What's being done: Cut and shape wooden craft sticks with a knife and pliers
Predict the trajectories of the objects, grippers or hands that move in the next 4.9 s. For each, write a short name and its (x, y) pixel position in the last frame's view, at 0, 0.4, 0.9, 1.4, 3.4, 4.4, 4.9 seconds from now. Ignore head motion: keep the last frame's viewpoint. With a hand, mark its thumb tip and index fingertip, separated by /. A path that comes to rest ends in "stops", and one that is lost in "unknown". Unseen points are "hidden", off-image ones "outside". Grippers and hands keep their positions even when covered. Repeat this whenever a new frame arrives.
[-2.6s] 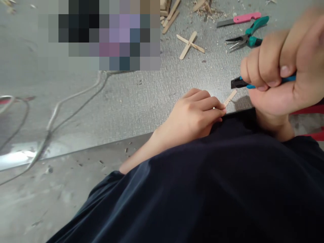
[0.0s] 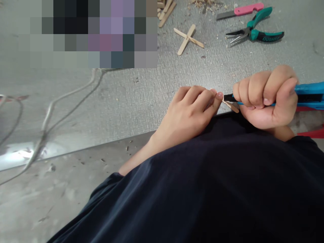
blue utility knife: (278, 97) (278, 98) (279, 98) (278, 98) (279, 120) (280, 114) (281, 107)
left hand: (209, 107)/(225, 96) (210, 106)/(223, 96) (211, 106)/(222, 96) (212, 105)/(223, 96) (212, 103)/(220, 99) (212, 104)/(221, 97) (212, 104)/(220, 99)

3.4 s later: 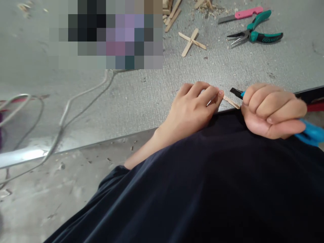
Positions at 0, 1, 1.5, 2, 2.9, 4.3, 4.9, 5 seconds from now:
blue utility knife: (277, 115) (277, 108) (278, 100) (280, 93) (279, 107) (278, 84) (281, 113) (287, 105)
wooden craft stick: (228, 100) (228, 101) (227, 99) (228, 100) (227, 100) (227, 100) (223, 91) (221, 90)
left hand: (214, 102)/(221, 97) (214, 102)/(222, 96) (214, 102)/(221, 98) (213, 101)/(222, 97) (212, 102)/(222, 97) (213, 100)/(220, 98) (208, 102)/(217, 92) (209, 103)/(215, 95)
right hand: (304, 126)/(263, 117) (280, 103)/(266, 113) unknown

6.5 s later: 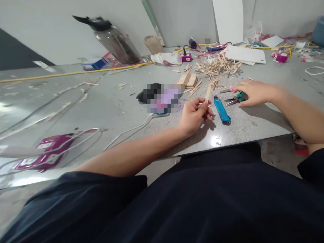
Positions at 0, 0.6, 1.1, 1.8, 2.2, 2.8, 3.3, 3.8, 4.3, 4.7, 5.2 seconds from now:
green-handled needle-nose pliers: (240, 98) (235, 93) (237, 89) (234, 85) (231, 95) (229, 98) (229, 98) (229, 99) (229, 101) (230, 100) (229, 103)
left hand: (213, 99)/(209, 104) (212, 98)/(207, 105) (213, 98)/(207, 104) (214, 99)/(207, 105) (214, 99)/(206, 104) (214, 101)/(207, 105) (211, 101)/(207, 105) (210, 102)/(207, 106) (210, 104)/(207, 106) (210, 107)/(208, 97) (210, 110)/(208, 101)
right hand: (238, 105)/(233, 95) (235, 96)/(232, 95) (225, 96)/(231, 94) (225, 92)/(231, 92) (227, 101)/(228, 98) (228, 104)/(228, 102) (227, 104)/(229, 103) (227, 105)/(230, 104) (226, 109)/(232, 107) (228, 106)/(232, 105) (227, 110)/(232, 108)

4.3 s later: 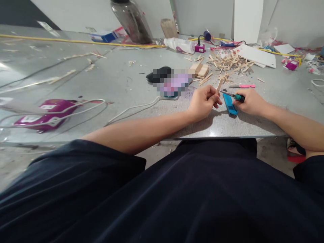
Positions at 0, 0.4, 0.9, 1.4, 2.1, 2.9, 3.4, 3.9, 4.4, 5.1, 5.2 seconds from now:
left hand: (218, 96)/(216, 98) (219, 98)/(219, 88) (218, 101)/(218, 93) (218, 98)/(217, 92) (217, 99)/(218, 93) (218, 100)/(216, 93) (219, 100)/(216, 93) (218, 101)/(219, 92) (218, 103)/(219, 94) (221, 101)/(219, 92) (220, 101)/(219, 92)
right hand: (233, 104)/(239, 104) (235, 102)/(238, 102) (234, 105)/(238, 104) (235, 103)/(237, 100) (234, 104)/(237, 103) (239, 96)/(234, 93) (240, 94)/(235, 92) (234, 104)/(236, 102) (234, 108)/(238, 106) (237, 94)/(235, 93) (237, 92)/(234, 92)

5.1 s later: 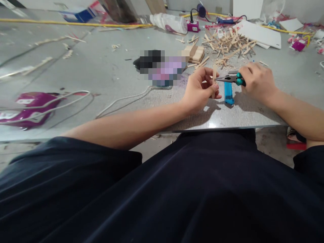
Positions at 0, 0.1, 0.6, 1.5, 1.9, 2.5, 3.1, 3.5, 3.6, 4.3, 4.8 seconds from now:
wooden craft stick: (214, 77) (215, 77) (215, 78) (214, 84) (214, 90) (213, 86) (213, 83) stops
left hand: (219, 89)/(216, 78) (219, 89)/(217, 78) (219, 89)/(217, 79) (217, 81)/(212, 81) (218, 77)/(211, 84) (219, 74)/(211, 81) (221, 70)/(210, 79) (224, 72)/(210, 84) (225, 70)/(211, 84) (224, 74)/(216, 82) (219, 70)/(218, 80)
right hand: (237, 80)/(235, 79) (237, 78)/(234, 78) (238, 81)/(236, 78) (239, 88)/(236, 83) (240, 77)/(236, 78) (238, 86)/(237, 84) (239, 86)/(237, 79) (239, 82)/(236, 76) (239, 82)/(235, 76) (241, 80)/(236, 72) (240, 79)/(234, 72)

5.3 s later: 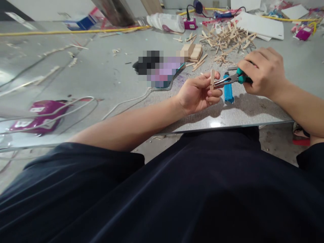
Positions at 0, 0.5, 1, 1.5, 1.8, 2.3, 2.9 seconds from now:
wooden craft stick: (212, 81) (213, 81) (213, 81) (212, 82) (215, 79) (216, 75) (212, 71)
green-handled needle-nose pliers: (238, 76) (238, 77) (238, 77) (242, 73) (246, 65) (243, 68) (241, 73)
left hand: (216, 76)/(215, 78) (217, 76)/(216, 77) (215, 76)/(217, 76) (218, 75)/(214, 79) (220, 80)/(215, 76) (216, 80)/(208, 72) (215, 77)/(205, 68)
right hand: (241, 75)/(234, 69) (240, 77)/(235, 68) (240, 77)/(235, 70) (242, 77)/(241, 69) (243, 72)/(239, 61) (237, 76)/(238, 72) (235, 78)/(239, 79)

